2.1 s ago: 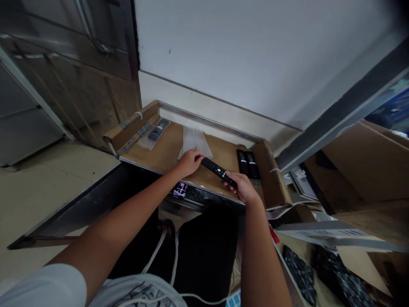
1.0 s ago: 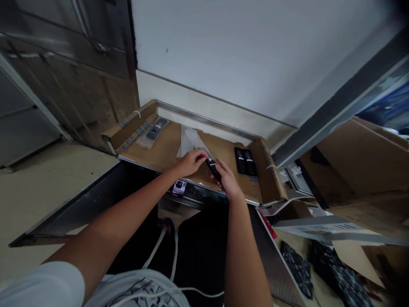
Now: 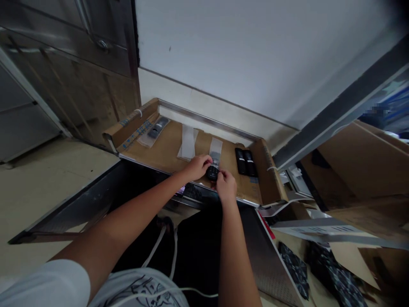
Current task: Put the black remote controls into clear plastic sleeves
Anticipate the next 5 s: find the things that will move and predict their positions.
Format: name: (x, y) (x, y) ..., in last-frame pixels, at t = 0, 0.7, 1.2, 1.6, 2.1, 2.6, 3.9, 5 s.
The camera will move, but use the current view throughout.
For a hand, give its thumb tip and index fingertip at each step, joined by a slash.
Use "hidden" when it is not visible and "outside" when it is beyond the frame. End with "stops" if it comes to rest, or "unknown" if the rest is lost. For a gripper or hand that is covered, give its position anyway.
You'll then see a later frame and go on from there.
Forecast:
black remote control: (213, 167) (214, 160) (217, 152) (217, 154) (215, 167) (165, 129) (164, 126) (161, 130)
clear plastic sleeve: (215, 151) (217, 153) (217, 151) (216, 156) (215, 169) (165, 130) (163, 127) (159, 134)
left hand: (208, 164)/(212, 164) (207, 162)/(210, 162) (209, 165)/(213, 166) (205, 156)/(205, 158) (214, 155)/(222, 153) (175, 136)/(174, 126) (172, 135)/(170, 132) (188, 159)/(190, 151)
right hand: (218, 173)/(216, 170) (212, 170)/(215, 173) (216, 165)/(217, 166) (219, 165)/(218, 169) (218, 182)/(218, 185) (227, 170)/(226, 172) (234, 164)/(240, 163) (237, 161)/(238, 162)

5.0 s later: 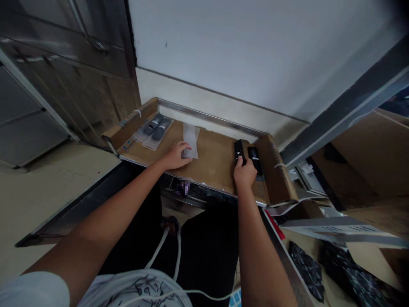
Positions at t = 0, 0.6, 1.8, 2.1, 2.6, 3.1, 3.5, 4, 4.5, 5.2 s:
black remote control: (240, 155) (244, 155) (223, 166) (224, 165) (224, 163) (224, 163) (222, 163) (222, 163) stops
clear plastic sleeve: (190, 142) (190, 141) (199, 139) (199, 139) (198, 139) (198, 138) (197, 138) (206, 141) (214, 146) (218, 148)
left hand: (190, 159)/(192, 150) (189, 154)/(190, 155) (206, 151)/(207, 152) (206, 151)/(208, 152) (204, 153)/(209, 152) (205, 152)/(209, 151) (206, 152)/(210, 151) (214, 156)/(218, 157) (220, 163)/(223, 163) (213, 165)/(217, 165)
right hand: (241, 158)/(243, 160) (247, 154)/(242, 160) (231, 165)/(229, 174) (231, 164)/(229, 173) (232, 162)/(230, 172) (231, 161)/(229, 172) (228, 161)/(226, 171) (227, 162)/(225, 156) unknown

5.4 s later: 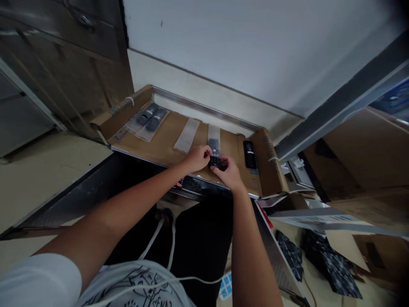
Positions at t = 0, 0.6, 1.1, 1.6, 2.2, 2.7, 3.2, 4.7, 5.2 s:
black remote control: (215, 155) (215, 151) (215, 142) (215, 137) (217, 152) hidden hidden (164, 122) (164, 122)
black remote control: (249, 153) (249, 153) (249, 153) (249, 153) (249, 153) (249, 153) (249, 153) (250, 153) (235, 153)
clear plastic sleeve: (214, 141) (215, 141) (215, 141) (215, 140) (217, 153) hidden hidden (162, 126) (162, 126)
left hand: (208, 157)/(212, 156) (209, 155)/(213, 155) (209, 155)/(213, 155) (208, 150)/(209, 149) (215, 146)/(221, 153) unknown
right hand: (212, 168)/(219, 158) (212, 163)/(218, 156) (214, 155)/(219, 158) (217, 154)/(219, 157) (220, 157)/(217, 162) (227, 161)/(229, 171) (225, 163)/(226, 171) (247, 158)/(254, 153) (239, 155)/(237, 157)

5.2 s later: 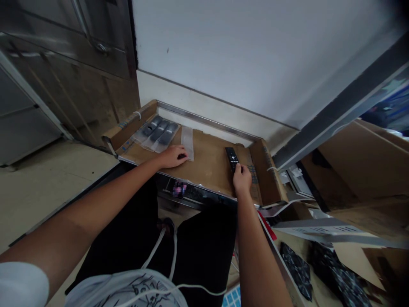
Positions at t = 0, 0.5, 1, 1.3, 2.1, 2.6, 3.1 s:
black remote control: (234, 162) (219, 166) (217, 166) (217, 165) (205, 163) (203, 155) (204, 157)
clear plastic sleeve: (187, 143) (192, 140) (194, 141) (193, 141) (195, 139) (199, 144) (201, 144)
left hand: (187, 158)/(188, 159) (201, 155)/(201, 157) (201, 153)/(203, 155) (201, 154)/(203, 156) (199, 154)/(202, 154) (202, 159)/(203, 158) (196, 158)/(202, 157)
right hand: (238, 164)/(236, 166) (231, 167)/(227, 171) (228, 168)/(225, 172) (228, 166)/(224, 173) (208, 165)/(210, 158) (209, 158)/(205, 160) (200, 168)/(205, 158)

